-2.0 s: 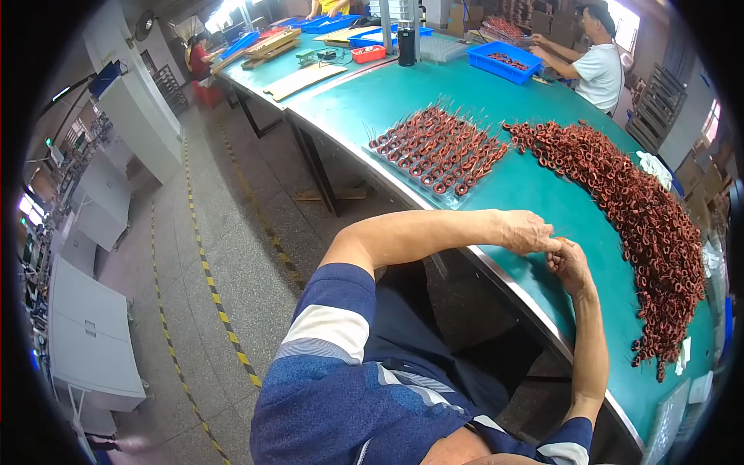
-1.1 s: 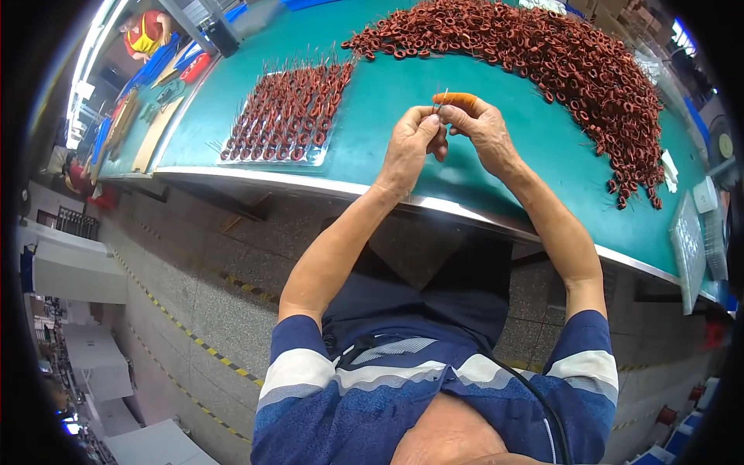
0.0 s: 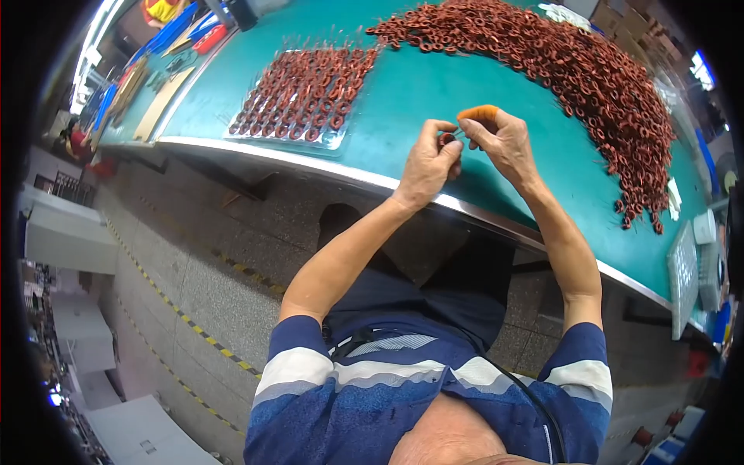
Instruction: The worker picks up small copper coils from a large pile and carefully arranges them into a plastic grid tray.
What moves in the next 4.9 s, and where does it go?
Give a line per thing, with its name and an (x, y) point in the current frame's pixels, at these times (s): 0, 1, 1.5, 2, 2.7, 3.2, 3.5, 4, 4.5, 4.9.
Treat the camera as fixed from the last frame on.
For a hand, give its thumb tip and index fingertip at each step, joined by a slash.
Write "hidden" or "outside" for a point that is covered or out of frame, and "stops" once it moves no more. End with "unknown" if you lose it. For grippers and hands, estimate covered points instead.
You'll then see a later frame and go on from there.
copper coil with wire leads: (448, 139) (324, 136) (327, 135) (330, 137) (278, 114) (249, 104) hidden hidden hidden hidden
plastic grid tray filled with coils: (305, 96) (305, 96) (305, 96) (303, 96) (264, 86) (244, 80) stops
left hand: (459, 141)/(455, 132) (457, 171)/(460, 156) (359, 161)/(352, 144) (274, 142)/(264, 131) (259, 150)/(251, 142) (181, 187)/(173, 172) (133, 417)/(115, 434) outside (309, 464)/outside (412, 394)/(404, 413)
right hand: (464, 123)/(463, 118) (336, 117)/(334, 112) (373, 124)/(397, 81) (348, 141)/(371, 93) (292, 115)/(312, 74) (261, 104)/(280, 79) (275, 116)/(279, 95) (351, 154)/(346, 128) (579, 193)/(585, 173) (674, 281)/(687, 274)

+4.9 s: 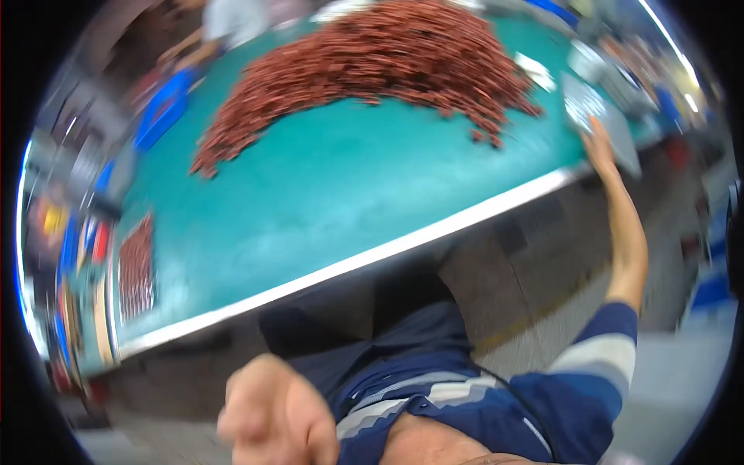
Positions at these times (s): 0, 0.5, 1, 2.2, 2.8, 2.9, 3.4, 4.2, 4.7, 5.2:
stack of clear plastic grid trays: (598, 120) (587, 118) (613, 139) (163, 317) (159, 327) (160, 326) (155, 345) (161, 329) (160, 334) (255, 227)
clear plastic grid tray: hidden hidden hidden hidden hidden hidden hidden hidden (215, 238) (603, 231)
left hand: outside (308, 295)/(308, 290) (336, 246)/(337, 227) (207, 294)/(209, 294) (215, 295)/(165, 283) (214, 291)/(167, 276) (203, 300)/(170, 275) (208, 293)/(171, 279) (206, 308)/(174, 304) (198, 299)/(186, 291)
right hand: (582, 131)/(588, 114) (570, 121)/(573, 111) (635, 61)/(623, 37) (255, 274)/(235, 241) (253, 278)/(236, 249) (253, 280)/(236, 251) unknown

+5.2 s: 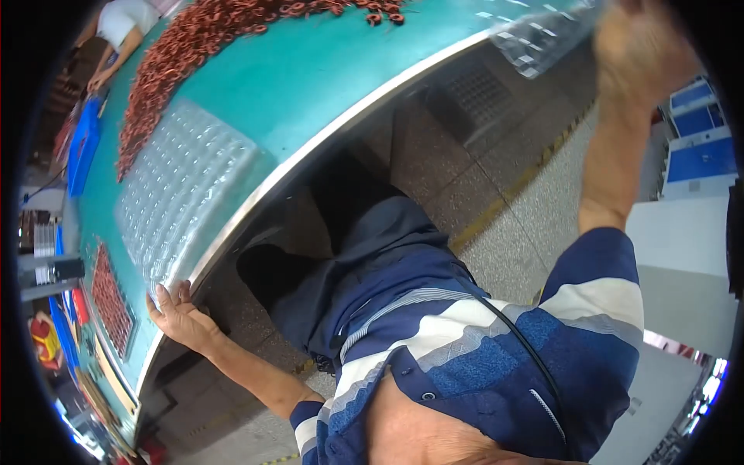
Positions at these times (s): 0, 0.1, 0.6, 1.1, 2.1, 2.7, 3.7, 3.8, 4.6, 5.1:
stack of clear plastic grid trays: (186, 195) (187, 190) (171, 208) (165, 227) (129, 279) (93, 316) (78, 311) (77, 309) (97, 248) (124, 97)
clear plastic grid tray: (528, 55) (586, 71) (498, 110) hidden hidden hidden hidden hidden hidden hidden
clear plastic grid tray: hidden hidden hidden hidden hidden hidden (138, 219) (137, 220) (146, 219) (167, 192)
left hand: (157, 290)/(149, 289) (164, 286)/(158, 282) (157, 300)/(160, 294) (170, 304)/(172, 296) (174, 274)/(182, 265) (145, 233)/(163, 220) (153, 237)/(169, 229) (154, 239)/(169, 231) (164, 242)/(178, 245) (165, 257)/(175, 266)

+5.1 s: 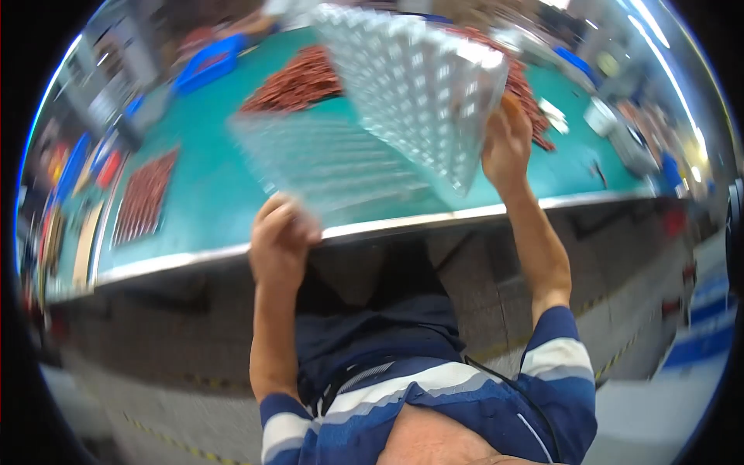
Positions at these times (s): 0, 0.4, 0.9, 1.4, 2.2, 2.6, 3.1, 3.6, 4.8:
stack of clear plastic grid trays: (416, 91) (613, 94) (598, 179) (605, 172) (599, 173) stops
clear plastic grid tray: (325, 163) (336, 154) (335, 164) (326, 161) (288, 176) (276, 200) (303, 164) stops
left hand: (285, 203)/(287, 216) (283, 204)/(292, 203) (279, 221)/(287, 226) (265, 216)/(268, 220) (246, 202)/(225, 186) (220, 195)/(210, 182) (264, 134)/(260, 125) (266, 119)/(261, 114) (302, 132)/(305, 120)
right hand: (487, 115)/(482, 86) (614, 113)/(623, 101) (575, 183)/(576, 171) (571, 148)/(571, 135) (355, 244)/(339, 213) (296, 280)/(277, 268) (292, 238)/(274, 213) (306, 180)/(296, 165) (311, 154)/(312, 139)

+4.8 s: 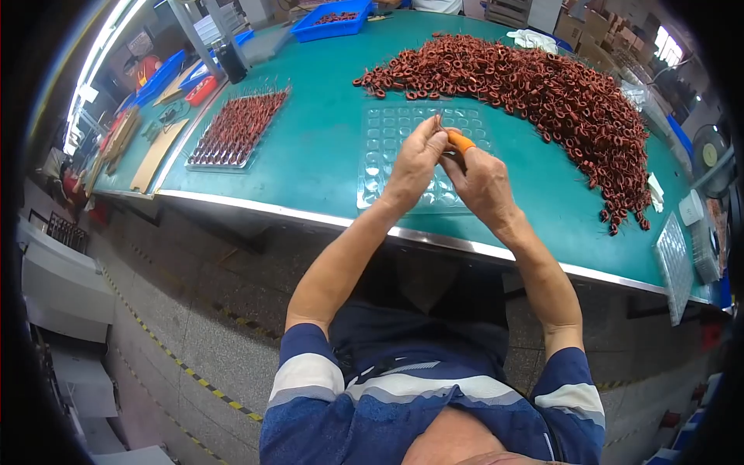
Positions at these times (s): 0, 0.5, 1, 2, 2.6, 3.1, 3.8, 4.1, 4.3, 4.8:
copper coil with wire leads: (443, 135) (449, 170) (455, 162) (453, 152) (435, 163) (427, 167) (440, 199) (441, 209) (441, 217) (437, 214)
left hand: (444, 132)/(446, 118) (449, 150)/(461, 160) (467, 168)/(462, 149) (458, 152)/(461, 149) (446, 167)/(453, 155) (435, 167)/(446, 167) (454, 204)/(458, 199) (452, 213)/(458, 206) (452, 219)/(457, 212) (445, 215)/(452, 220)
right hand: (446, 157)/(451, 142) (457, 162)/(456, 153) (468, 150)/(465, 150) (474, 142)/(465, 143) (463, 154)/(446, 159) (476, 162)/(463, 159) (460, 182)/(455, 185) (459, 203)/(462, 194) (464, 200)/(458, 190) (470, 198)/(470, 179)

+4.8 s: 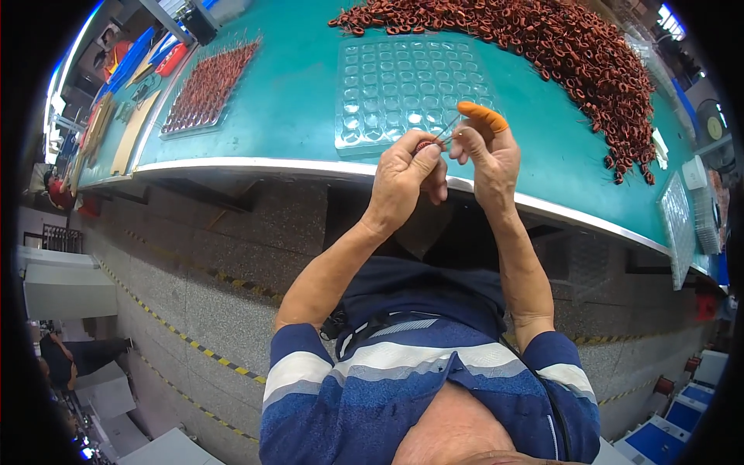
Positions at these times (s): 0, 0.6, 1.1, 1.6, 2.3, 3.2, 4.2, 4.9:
copper coil with wire leads: (425, 146) (417, 145) (412, 145) (418, 153) (408, 126) (400, 140) (367, 123) (333, 45)
left hand: (435, 147)/(444, 153) (428, 146)/(431, 147) (421, 146)/(428, 140) (425, 161)/(424, 139) (419, 138)/(428, 128) (404, 138)/(417, 139) (399, 131)/(392, 118) (377, 122)/(368, 105)
right hand: (464, 128)/(462, 108) (442, 123)/(429, 136) (449, 124)/(443, 124) (440, 137)/(431, 152) (434, 129)/(433, 139) (425, 129)/(423, 124) (398, 108)/(406, 100) (356, 34)/(363, 26)

